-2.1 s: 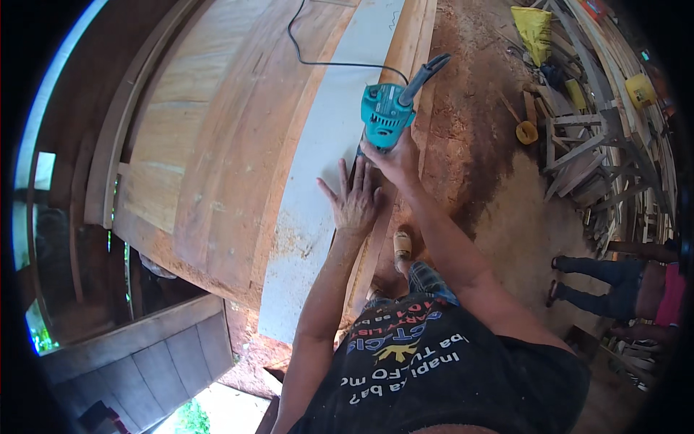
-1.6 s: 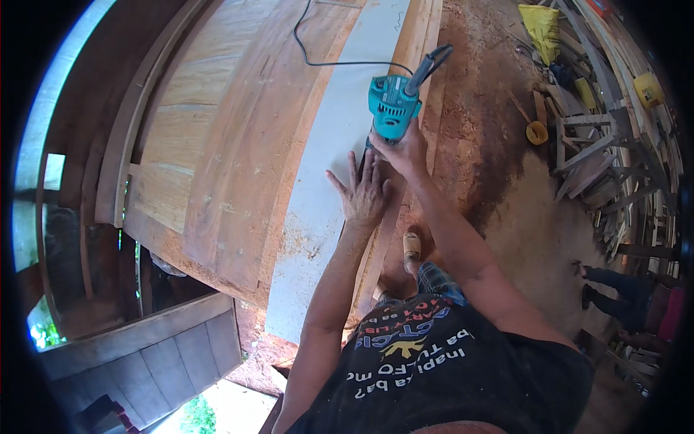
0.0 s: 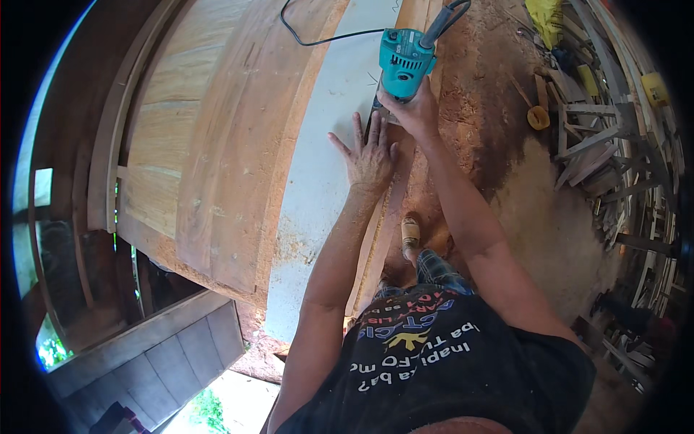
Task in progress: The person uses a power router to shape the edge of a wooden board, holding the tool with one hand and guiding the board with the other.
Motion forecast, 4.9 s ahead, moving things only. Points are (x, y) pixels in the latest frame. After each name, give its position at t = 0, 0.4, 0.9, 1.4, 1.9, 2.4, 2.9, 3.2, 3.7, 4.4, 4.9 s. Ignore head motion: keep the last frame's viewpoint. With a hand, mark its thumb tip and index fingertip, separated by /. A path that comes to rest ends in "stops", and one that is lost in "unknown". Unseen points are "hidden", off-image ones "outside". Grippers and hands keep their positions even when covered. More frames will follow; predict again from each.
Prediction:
teal power router: (406, 65) (411, 54) (411, 40) (411, 30) (413, 21) (409, 21) (400, 29) (400, 24) (403, 17) (408, 8) (409, 1)
right hand: (378, 92)/(406, 75) (382, 80)/(408, 64) (385, 67)/(411, 50) (387, 57)/(412, 41) (389, 45)/(412, 34) (386, 43)/(411, 31) (385, 49)/(409, 41) (384, 44)/(409, 35) (388, 36)/(411, 29) (393, 25)/(415, 19) (394, 18)/(413, 12)

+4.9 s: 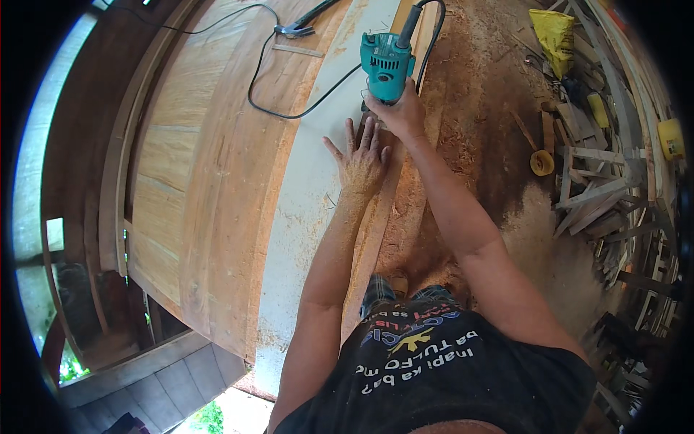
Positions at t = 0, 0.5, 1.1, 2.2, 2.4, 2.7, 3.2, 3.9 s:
teal power router: (386, 67) (393, 59) (408, 60) (406, 66) (404, 75) (406, 66) (411, 55) (413, 39)
black power cord: (291, 117) (291, 117) (288, 115) (272, 142) stops
right hand: (367, 96)/(393, 79) (372, 86)/(400, 72) (379, 83)/(405, 70) (383, 88)/(403, 75) (383, 94)/(402, 80) (381, 90)/(405, 77) (381, 78)/(410, 66) (384, 63)/(415, 52)

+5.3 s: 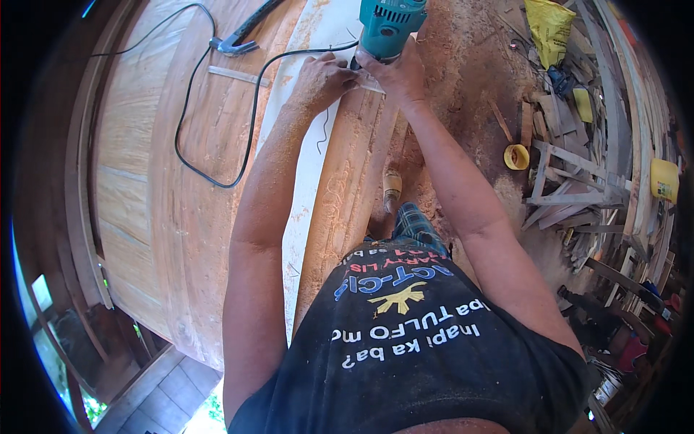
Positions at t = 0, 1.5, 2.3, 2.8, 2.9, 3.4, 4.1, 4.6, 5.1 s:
teal power router: (388, 24) (399, 9) (397, 16) (400, 2) (399, 1) outside outside outside outside
black power cord: (226, 186) (217, 192) (229, 153) stops
left hand: (356, 80)/(355, 75) (304, 42)/(312, 33) (360, 73)/(360, 70) (365, 60)/(363, 56) (365, 59)/(364, 54) (368, 51)/(364, 49) (371, 37)/(370, 34) (373, 30)/(370, 27) (368, 25)/(368, 24)
right hand: (355, 55)/(390, 38) (363, 36)/(395, 21) (364, 41)/(395, 31) (365, 30)/(399, 16) (366, 29)/(399, 15) (368, 20)/(398, 8) (373, 7)/outside (374, 3)/outside outside

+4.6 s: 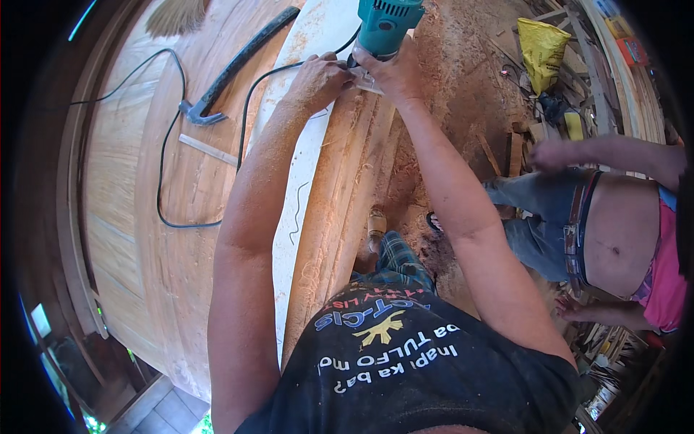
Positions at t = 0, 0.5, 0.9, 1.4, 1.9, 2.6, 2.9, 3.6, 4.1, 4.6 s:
teal power router: (386, 22) (375, 13) (355, 33) (351, 28) (349, 29) (375, 26) (383, 20) (388, 5) outside outside
left hand: (352, 82)/(349, 77) (348, 72)/(348, 70) (335, 87)/(334, 85) (335, 83)/(333, 81) (332, 85)/(331, 81) (348, 80)/(345, 76) (352, 77)/(350, 71) (355, 60)/(354, 56) (360, 52)/(355, 47) (363, 44)/(359, 39)
right hand: (352, 52)/(382, 35) (352, 47)/(381, 29) (343, 55)/(375, 36) (345, 54)/(374, 33) (343, 56)/(374, 34) (352, 49)/(383, 39) (356, 46)/(388, 34) (360, 29)/(391, 21) (362, 24)/(393, 13) (366, 15)/(395, 3)

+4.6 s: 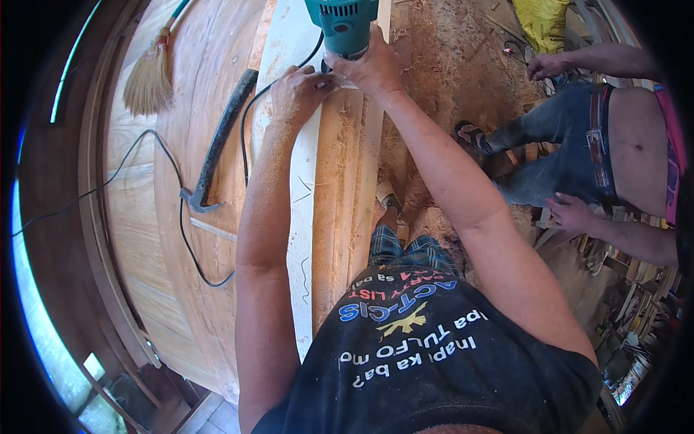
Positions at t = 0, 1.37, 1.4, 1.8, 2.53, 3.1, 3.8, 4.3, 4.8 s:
teal power router: (343, 22) (322, 20) (324, 19) (301, 7) (277, 8) (269, 10) (322, 19) (338, 9) outside
left hand: (334, 84)/(329, 78) (322, 81)/(319, 78) (321, 81)/(317, 79) (315, 76)/(308, 67) (298, 80)/(291, 73) (283, 83)/(278, 76) (322, 84)/(319, 80) (331, 71)/(327, 67) (338, 58)/(335, 54)
right hand: (323, 57)/(354, 28) (325, 48)/(352, 18) (323, 50)/(350, 20) (308, 49)/(332, 30) (287, 57)/(319, 28) (280, 61)/(311, 30) (320, 52)/(346, 24) (323, 42)/(353, 19) (329, 29)/(358, 10)

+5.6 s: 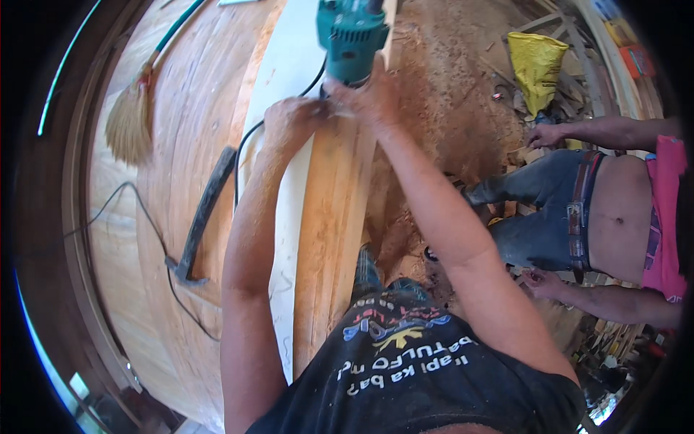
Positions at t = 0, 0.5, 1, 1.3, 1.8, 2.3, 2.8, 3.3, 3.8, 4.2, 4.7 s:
teal power router: (351, 41) (351, 39) (369, 22) (370, 16) (364, 16) (363, 4) outside outside outside outside outside
left hand: (324, 113)/(322, 107) (326, 105)/(324, 100) (336, 87)/(334, 83) (337, 81)/(334, 77) (338, 76)/(334, 75) (340, 62)/(335, 60) (342, 50)/(338, 50) (344, 40)/(340, 40) (343, 33)/(339, 32) (343, 28)/(337, 26) (347, 22)/(341, 22)
right hand: (323, 82)/(356, 58) (326, 73)/(358, 54) (334, 57)/(363, 40) (336, 48)/(365, 32) (339, 43)/(367, 29) (340, 29)/(367, 17) (342, 19)/(369, 8) (344, 11)/(370, 0) (343, 4)/outside (343, 0)/outside outside

